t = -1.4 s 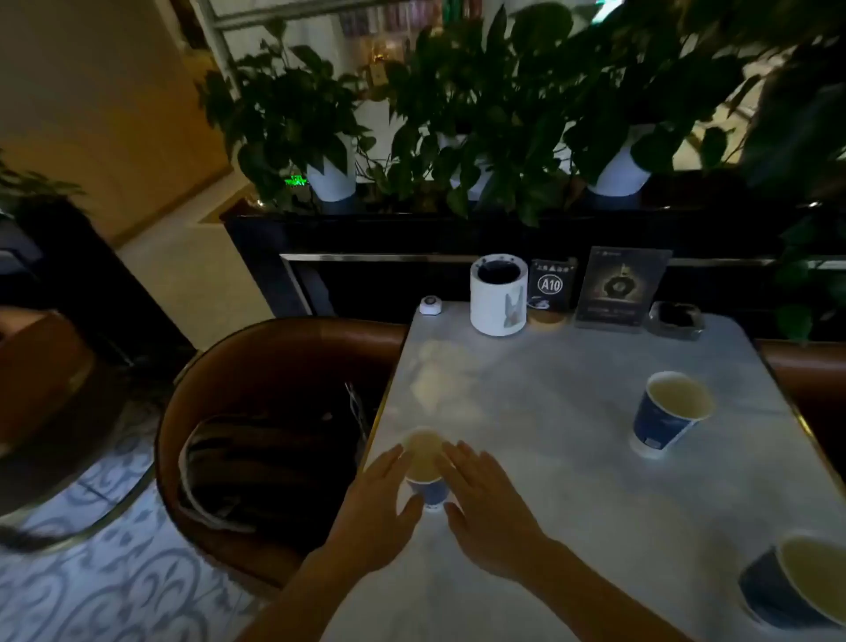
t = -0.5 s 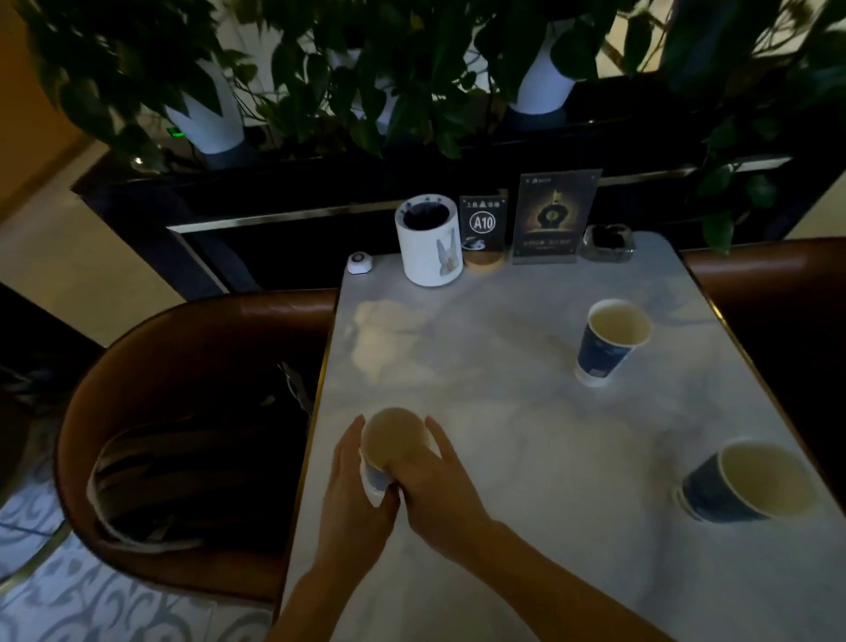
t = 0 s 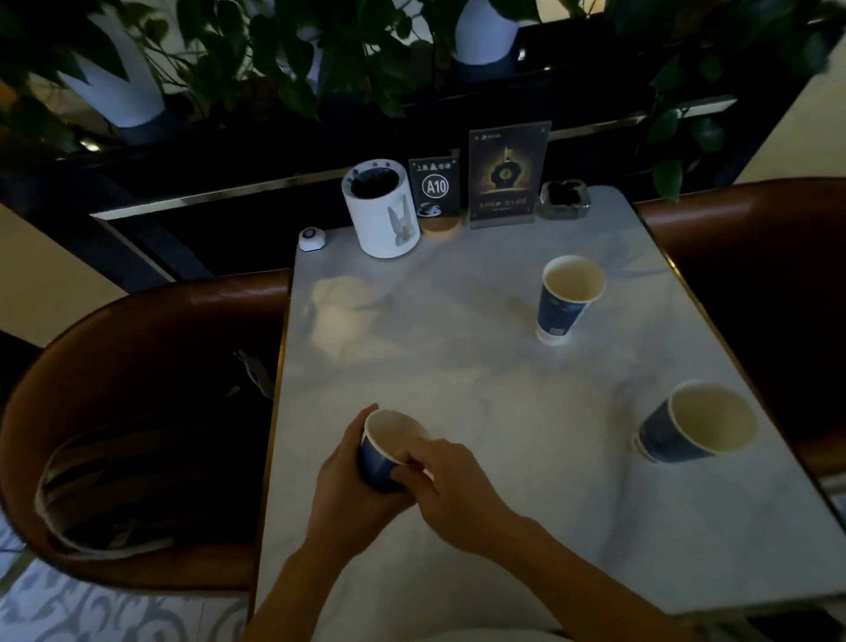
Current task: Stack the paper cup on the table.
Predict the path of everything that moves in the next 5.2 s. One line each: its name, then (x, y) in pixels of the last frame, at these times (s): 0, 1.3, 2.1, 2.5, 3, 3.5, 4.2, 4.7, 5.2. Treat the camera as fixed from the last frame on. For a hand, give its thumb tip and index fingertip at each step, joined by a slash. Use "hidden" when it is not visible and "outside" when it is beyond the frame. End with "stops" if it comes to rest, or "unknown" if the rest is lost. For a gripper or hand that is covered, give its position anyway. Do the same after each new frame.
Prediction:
blue paper cup: (390, 450) (414, 448) (411, 448) (403, 464) (400, 481) (415, 491) (412, 497) (414, 499) (419, 490)
blue paper cup: (566, 299) (566, 299) (558, 295) (538, 309) (504, 349) (468, 411) (450, 450) (429, 473) (429, 467)
left hand: (424, 494)/(380, 412) (448, 476)/(414, 409) (445, 477)/(412, 410) (440, 495)/(404, 429) (439, 519)/(399, 448) (449, 528)/(404, 447) (452, 529)/(414, 452) (454, 534)/(411, 448) (463, 529)/(423, 445)
right hand: (395, 458)/(398, 464) (531, 319)/(556, 273) (558, 331)/(551, 304) (550, 326)/(547, 326) (546, 355)/(545, 366) (519, 410)/(514, 397) (483, 444)/(471, 435) (453, 466)/(442, 456) (443, 492)/(435, 479)

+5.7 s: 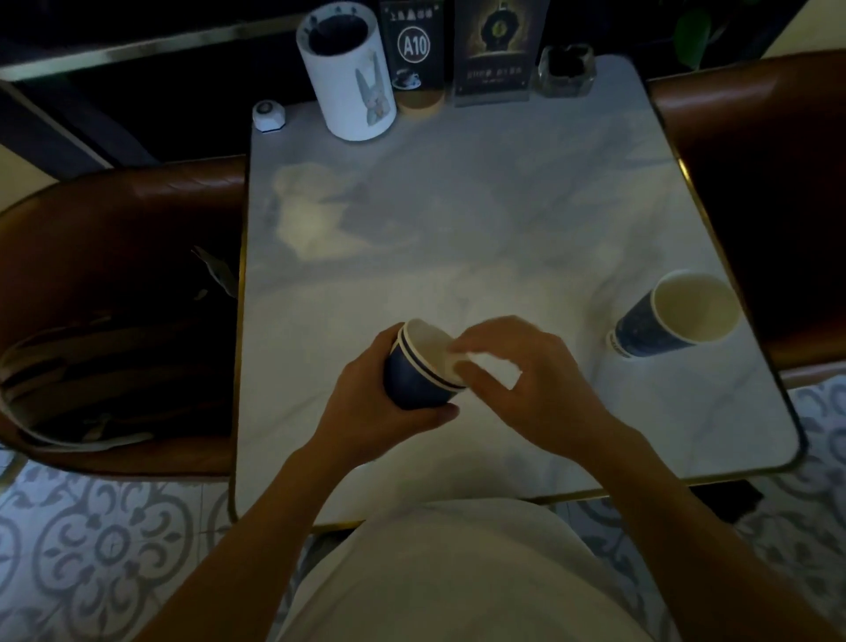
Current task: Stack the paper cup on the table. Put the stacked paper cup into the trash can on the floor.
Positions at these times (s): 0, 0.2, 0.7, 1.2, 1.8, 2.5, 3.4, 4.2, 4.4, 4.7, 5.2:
blue paper cup: (418, 377) (436, 372) (449, 371) (451, 377) (444, 401) (460, 425) outside outside outside outside outside
blue paper cup: (430, 356) (449, 357) (463, 356) (465, 361) (458, 389) (468, 409) outside outside outside outside outside
blue paper cup: (674, 315) (674, 315) (674, 315) (642, 310) (544, 333) (482, 402) outside outside outside outside outside
left hand: (457, 412)/(422, 326) (468, 411)/(438, 325) (482, 412)/(454, 324) (480, 418)/(455, 330) (476, 442)/(453, 356) (497, 470)/(470, 378) outside/(351, 610) outside outside outside outside
right hand: (459, 363)/(451, 340) (600, 308)/(619, 260) (631, 330)/(661, 295) (640, 324)/(635, 328) (609, 319)/(599, 336) (478, 396)/(483, 327) outside/(428, 588) outside outside outside outside

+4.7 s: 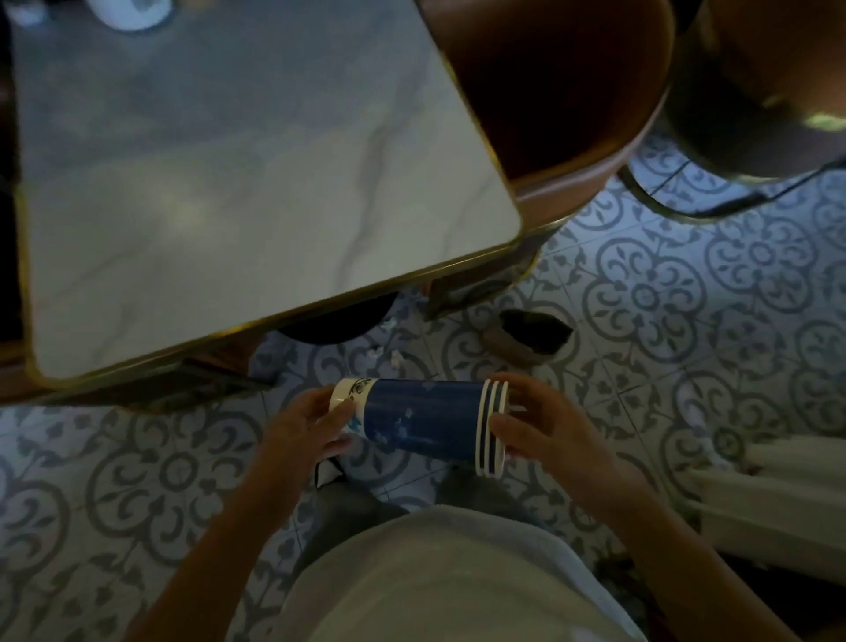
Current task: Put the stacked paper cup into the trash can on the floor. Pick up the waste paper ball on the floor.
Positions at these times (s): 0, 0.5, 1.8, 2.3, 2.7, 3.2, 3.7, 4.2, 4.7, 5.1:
blue paper cup: (416, 420) (591, 337) (575, 321) (561, 339) (560, 332) (560, 332) (560, 332) hidden hidden hidden
blue paper cup: (430, 421) (603, 340) (577, 321) (562, 337) (562, 331) (562, 331) (562, 331) hidden hidden hidden
blue paper cup: (443, 422) (614, 344) (579, 322) (563, 337) (563, 330) (563, 330) (563, 330) hidden hidden hidden
left hand: (348, 401)/(351, 390) (544, 325)/(518, 311) (572, 313)/(568, 311) (557, 333)/(550, 332) (560, 332)/(553, 325) (508, 364)/(508, 363) (401, 402)/(403, 399) (390, 365)/(389, 361) (382, 348)/(378, 339) (385, 366)/(383, 348)
right hand: (485, 417)/(490, 377) (651, 337)/(652, 319) (588, 318)/(587, 313) (571, 334)/(576, 324) (582, 340)/(579, 332) (563, 388)/(560, 387) (464, 379)/(463, 380) (412, 355)/(410, 348) (409, 343)/(403, 334) (407, 372)/(394, 358)

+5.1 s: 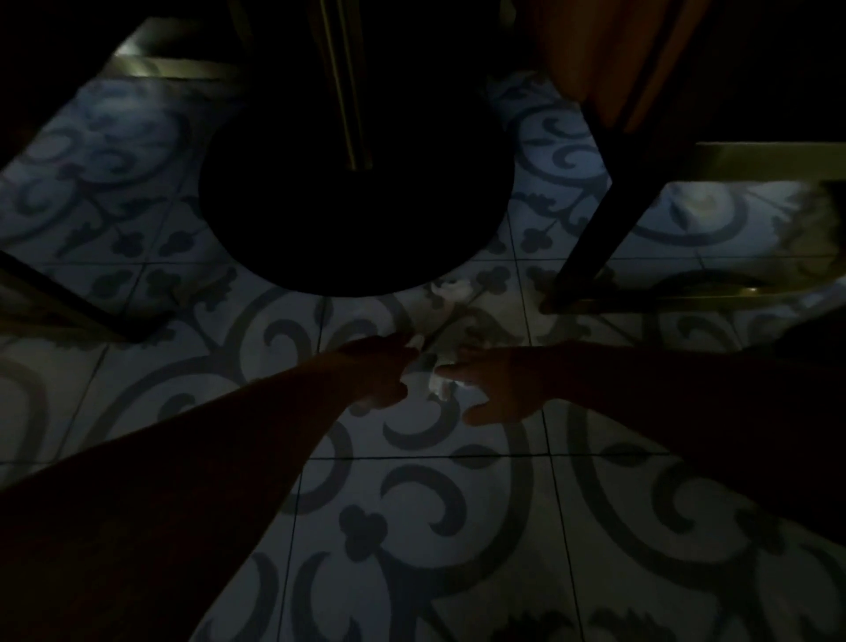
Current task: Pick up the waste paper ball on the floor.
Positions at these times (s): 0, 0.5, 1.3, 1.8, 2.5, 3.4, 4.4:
crumpled white paper ball: (414, 344) (405, 384) hidden hidden (383, 370) (430, 347) (414, 364)
crumpled white paper ball: (442, 381) (442, 397) (467, 401) (466, 402) (418, 340) (430, 322) (417, 342)
left hand: (408, 383)/(418, 338) (402, 396)/(404, 379) (357, 386)/(367, 319) (385, 371)/(365, 368) (412, 331)/(417, 351) (418, 266)/(467, 306) (436, 310)/(444, 325)
right hand: (461, 415)/(439, 367) (467, 443)/(442, 393) (502, 438)/(465, 396) (501, 440)/(465, 396) (479, 412)/(437, 349) (468, 390)/(446, 341) (468, 402)/(417, 360)

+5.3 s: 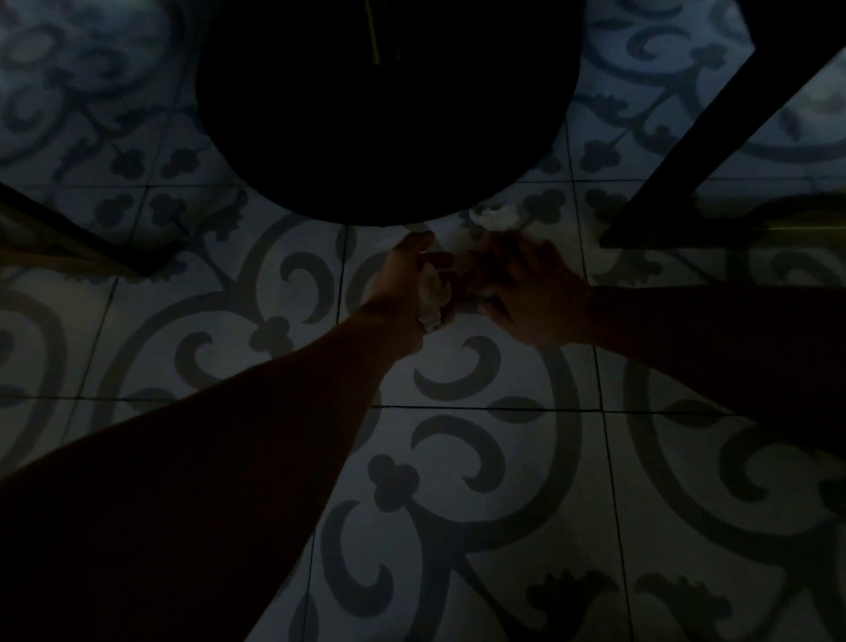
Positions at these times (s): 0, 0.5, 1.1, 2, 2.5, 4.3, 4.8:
crumpled white paper ball: (430, 312) (425, 318) (435, 312) (462, 313) (458, 315) hidden hidden
crumpled white paper ball: (434, 285) (428, 291) (439, 284) (479, 280) (476, 283) hidden hidden
crumpled white paper ball: (496, 217) (496, 217) (501, 238) hidden hidden hidden hidden
left hand: (432, 238)/(457, 261) (427, 247)/(450, 273) (444, 235)/(466, 261) (495, 227)/(511, 267) (503, 228)/(512, 271) unknown
right hand: (482, 306)/(484, 266) (477, 286)/(482, 241) (508, 302)/(513, 261) (583, 282)/(541, 239) (588, 289)/(566, 278) unknown

